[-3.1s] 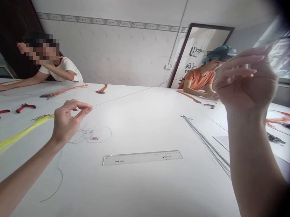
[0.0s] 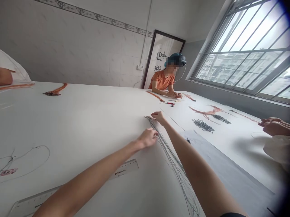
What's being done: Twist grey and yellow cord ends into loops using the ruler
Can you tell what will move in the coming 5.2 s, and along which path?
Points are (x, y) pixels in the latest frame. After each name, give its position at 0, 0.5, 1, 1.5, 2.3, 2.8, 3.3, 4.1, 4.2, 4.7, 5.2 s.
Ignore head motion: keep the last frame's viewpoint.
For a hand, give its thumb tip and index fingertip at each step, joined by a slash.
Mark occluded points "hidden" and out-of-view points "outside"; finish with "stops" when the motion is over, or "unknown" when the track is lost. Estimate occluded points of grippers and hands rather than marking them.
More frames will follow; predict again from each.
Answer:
bundle of grey cords: (172, 158) (171, 156) (171, 156) (170, 154) (170, 154) (170, 153) stops
left hand: (159, 139)/(160, 137) (152, 128)/(152, 123) (151, 126)/(151, 120) (151, 125)/(150, 122) unknown

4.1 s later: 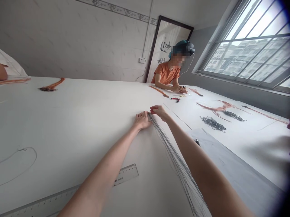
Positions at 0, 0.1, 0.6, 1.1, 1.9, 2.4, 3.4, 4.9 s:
bundle of grey cords: (174, 156) (174, 155) (174, 156) (174, 155) (173, 154) (173, 154) (159, 146) (159, 146)

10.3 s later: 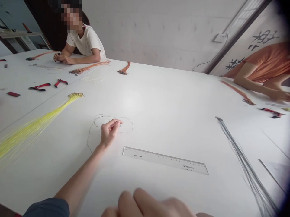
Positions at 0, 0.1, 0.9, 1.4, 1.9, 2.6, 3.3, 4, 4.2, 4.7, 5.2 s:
left hand: (120, 122)/(123, 125) (121, 123)/(124, 126) (123, 136)/(126, 142) (124, 138)/(128, 143) (122, 145)/(125, 147) (122, 152)/(125, 155) (124, 153)/(126, 156) (123, 152)/(126, 157) (123, 152)/(126, 157) (123, 151)/(125, 157) (137, 132)/(136, 126)

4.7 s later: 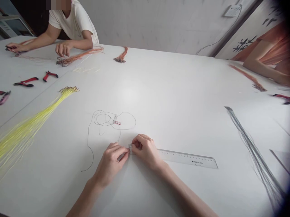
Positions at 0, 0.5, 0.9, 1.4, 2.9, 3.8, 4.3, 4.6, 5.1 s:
thin grey cord: (105, 121) (104, 122) (169, 120) (169, 120) (174, 143) stops
left hand: (126, 150)/(129, 156) (141, 132)/(140, 123) (177, 118)/(174, 106) (166, 120)/(162, 124) (180, 135)/(194, 143) (180, 132)/(194, 145) (178, 134)/(194, 147) stops
right hand: (137, 146)/(136, 148) (149, 127)/(146, 130) (184, 114)/(181, 120) (177, 120)/(176, 126) (201, 137)/(220, 149) (201, 135)/(219, 149) stops

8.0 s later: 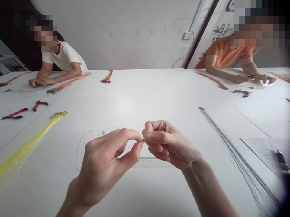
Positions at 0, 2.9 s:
thin grey cord: (130, 146) (228, 156)
right hand: (145, 136)/(156, 144) (199, 105)/(200, 104)

